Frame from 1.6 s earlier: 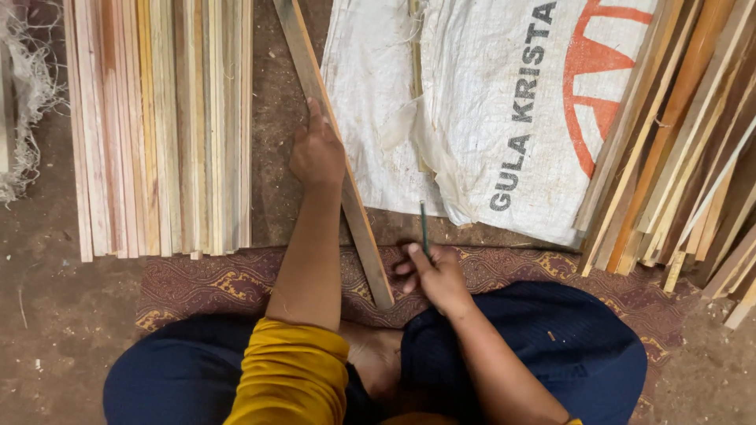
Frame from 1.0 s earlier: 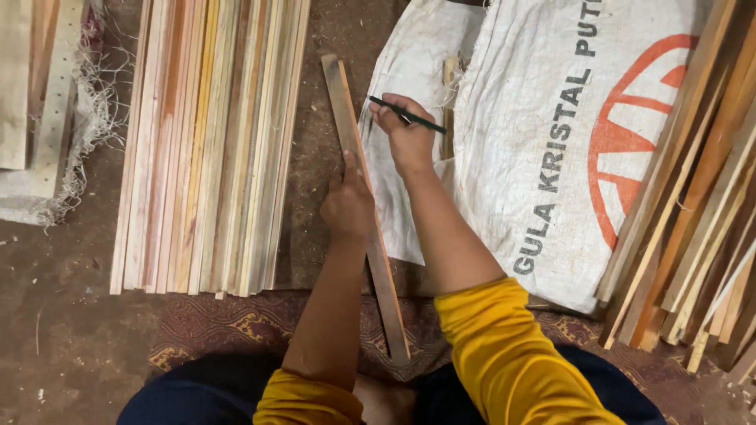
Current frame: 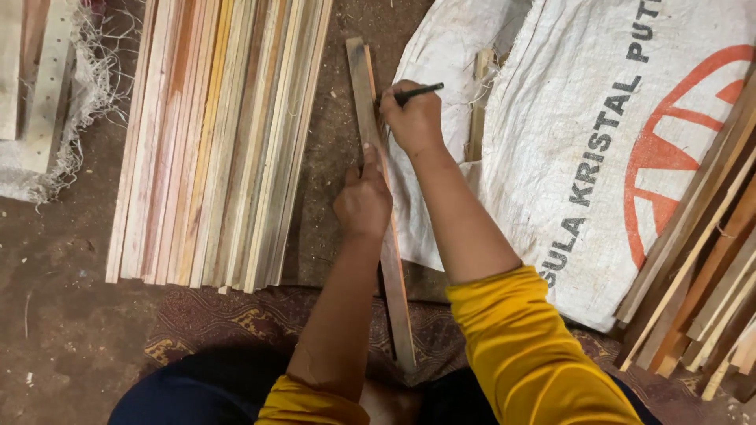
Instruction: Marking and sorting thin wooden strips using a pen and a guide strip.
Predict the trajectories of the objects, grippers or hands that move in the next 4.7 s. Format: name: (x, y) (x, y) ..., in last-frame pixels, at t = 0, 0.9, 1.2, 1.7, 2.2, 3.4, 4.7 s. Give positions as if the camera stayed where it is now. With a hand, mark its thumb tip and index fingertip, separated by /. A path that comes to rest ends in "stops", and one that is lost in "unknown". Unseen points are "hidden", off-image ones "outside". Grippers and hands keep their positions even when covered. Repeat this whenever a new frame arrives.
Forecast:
dark green pen: (412, 93) (441, 282) (450, 345) (474, 365) (425, 335) outside (333, 172)
flat gray-brown guide strip: (380, 203) (378, 198) (379, 196) (380, 200) (367, 206) (349, 200) (349, 200)
thin orange-brown wooden strip: (390, 203) (389, 200) (390, 198) (392, 210) (394, 206) (147, 76) (158, 75)
left hand: (375, 173)/(366, 146) (375, 166)/(365, 141) (376, 166)/(365, 140) (372, 160)/(365, 137) (380, 212)/(376, 195) (197, 257)/(180, 243) (175, 218)/(108, 196)
right hand: (388, 100)/(385, 100) (414, 278)/(409, 264) (423, 335)/(421, 328) (445, 367)/(434, 368) (402, 347)/(415, 345) (192, 32)/(210, 41) (300, 188)/(310, 204)

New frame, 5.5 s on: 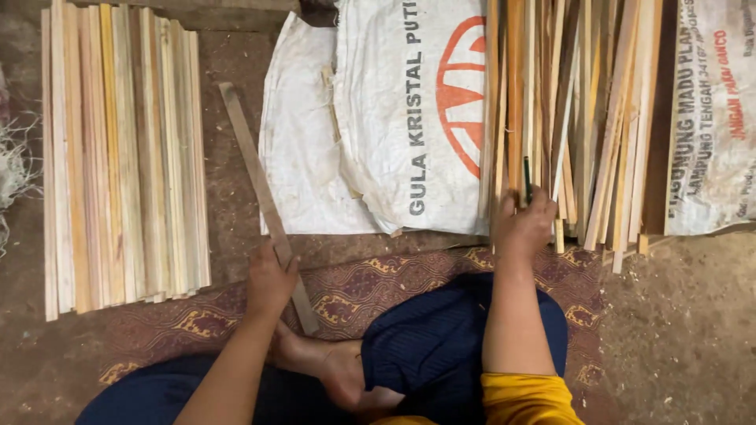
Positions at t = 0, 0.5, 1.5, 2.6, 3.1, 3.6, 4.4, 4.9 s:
dark green pen: (528, 184) (530, 184) (345, 290) (332, 291) (331, 290) (348, 280) (349, 291) (349, 292)
flat gray-brown guide strip: (267, 207) (265, 203) (256, 217) (291, 200) (286, 195) (289, 198) stops
left hand: (298, 260)/(274, 243) (293, 254)/(262, 234) (267, 243)/(269, 244) (285, 182)/(282, 180) (280, 173)/(277, 171) (282, 179)/(272, 174) stops
right hand: (509, 197)/(530, 191) (524, 197)/(538, 190) (344, 308)/(355, 307) (327, 315)/(334, 318) (326, 314)/(333, 317) (348, 294)/(355, 312) (340, 309)/(343, 311) (340, 311)/(343, 312)

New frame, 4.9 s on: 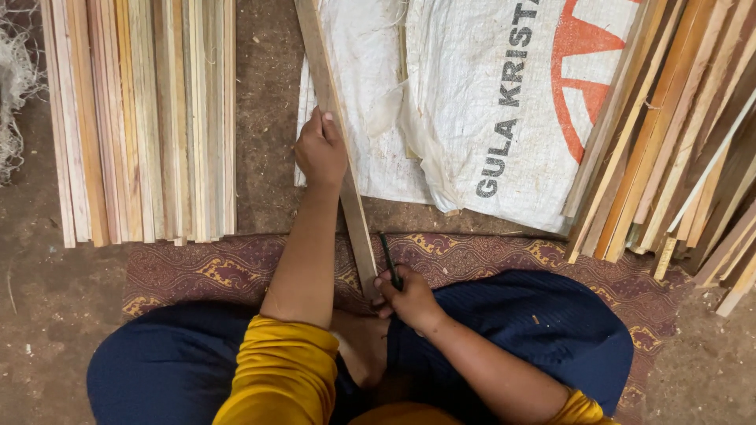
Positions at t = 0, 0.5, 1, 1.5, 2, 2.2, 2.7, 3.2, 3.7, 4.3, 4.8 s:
dark green pen: (390, 262) (389, 261) (389, 263) (390, 262) (393, 263) (395, 263) (397, 261) (390, 256) (388, 44) outside (355, 10)
left hand: (328, 118)/(319, 108) (332, 116)/(321, 110) (333, 118)/(326, 115) (331, 120)/(327, 117) (333, 121)/(326, 98) (333, 120)/(329, 95) (332, 127)/(326, 101) (333, 122)/(329, 99) (338, 133)/(337, 123) (334, 136)/(329, 113) (335, 142)/(330, 114)
right hand: (378, 282)/(380, 281) (378, 282)/(380, 282) (377, 283)/(380, 283) (378, 283)/(381, 283) (377, 281)/(382, 282) (377, 287)/(383, 283) (388, 295)/(381, 283) (390, 282)/(383, 282) (364, 22)/(354, 25) outside (330, 21)/(326, 22)

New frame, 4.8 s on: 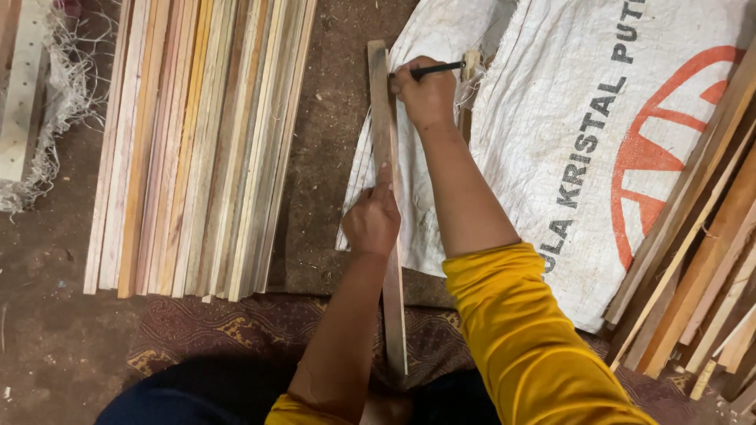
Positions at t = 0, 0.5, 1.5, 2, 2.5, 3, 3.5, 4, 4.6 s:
dark green pen: (430, 70) (435, 203) (438, 393) (424, 340) (411, 329) (447, 327) (328, 152) (174, 0) (144, 0)
flat gray-brown guide strip: (386, 208) (384, 201) (382, 199) (378, 200) (361, 185) (366, 183) stops
thin pale cream wooden strip: (396, 208) (394, 205) (394, 206) (394, 211) (390, 192) (390, 215) (293, 202) (143, 78) (138, 88)
left hand: (384, 195)/(383, 166) (386, 187)/(386, 163) (382, 178)/(380, 155) (383, 181)/(374, 154) (378, 213)/(373, 200) (389, 266)/(380, 253) (296, 282)/(292, 259) (155, 248)/(145, 235) (138, 238)/(120, 226)
right hand: (401, 74)/(398, 75) (407, 198)/(405, 199) (415, 388)/(412, 379) (399, 356)/(409, 344) (397, 346)/(406, 345) (411, 345)/(413, 350) (289, 188)/(294, 192) (148, 52)/(170, 55) (143, 56)/(166, 43)

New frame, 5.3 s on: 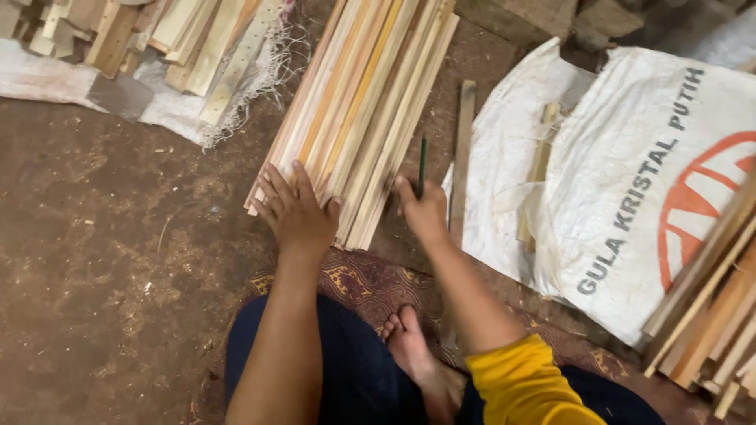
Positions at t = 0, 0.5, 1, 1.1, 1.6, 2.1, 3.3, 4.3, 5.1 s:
dark green pen: (422, 170) (673, 316) (695, 310) (690, 309) (699, 306) (732, 320) (489, 302) (487, 298) (484, 313)
flat gray-brown guide strip: (458, 207) (454, 207) (460, 197) (460, 199) (455, 195) (456, 196) (446, 206) (443, 201) (447, 194)
thin yellow-orange wooden strip: hidden hidden hidden hidden hidden hidden (502, 221) (481, 217) (482, 212)
left hand: (333, 203)/(293, 163) (465, 277)/(451, 251) (472, 273)/(468, 241) (474, 270)/(468, 240) (467, 270)/(465, 241) (468, 267)/(466, 235) (458, 248)/(458, 251) (455, 241)/(454, 244) (470, 190)/(466, 191)
right hand: (396, 184)/(395, 188) (646, 317)/(651, 314) (661, 325)/(696, 331) (659, 324)/(693, 329) (660, 322)/(685, 327) (706, 334)/(729, 338) (482, 321)/(484, 318) (486, 318)/(485, 321) (474, 337)/(480, 343)

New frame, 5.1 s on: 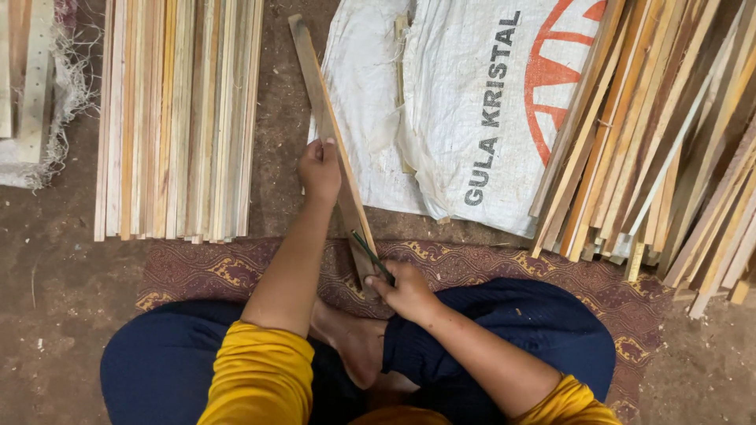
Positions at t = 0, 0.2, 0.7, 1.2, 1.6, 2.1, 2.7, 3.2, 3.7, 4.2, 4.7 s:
dark green pen: (373, 257) (374, 255) (371, 257) (369, 263) (389, 259) stops
left hand: (330, 142)/(332, 144) (330, 134)/(329, 135) (325, 134)/(326, 134) (330, 138)/(329, 137) (333, 140)/(323, 135) (331, 140)/(319, 132) (329, 141)/(316, 123) (325, 143)/(314, 124) (329, 142)/(318, 128) stops
right hand: (368, 283)/(377, 287) (367, 282)/(379, 284) (366, 280)/(374, 286) (376, 277)/(386, 289) (384, 275)/(380, 275) (384, 278)/(377, 281) (373, 285)/(374, 282) (373, 284)/(375, 282) (374, 286)/(377, 283) (374, 283)/(377, 282) (382, 279)/(380, 281)

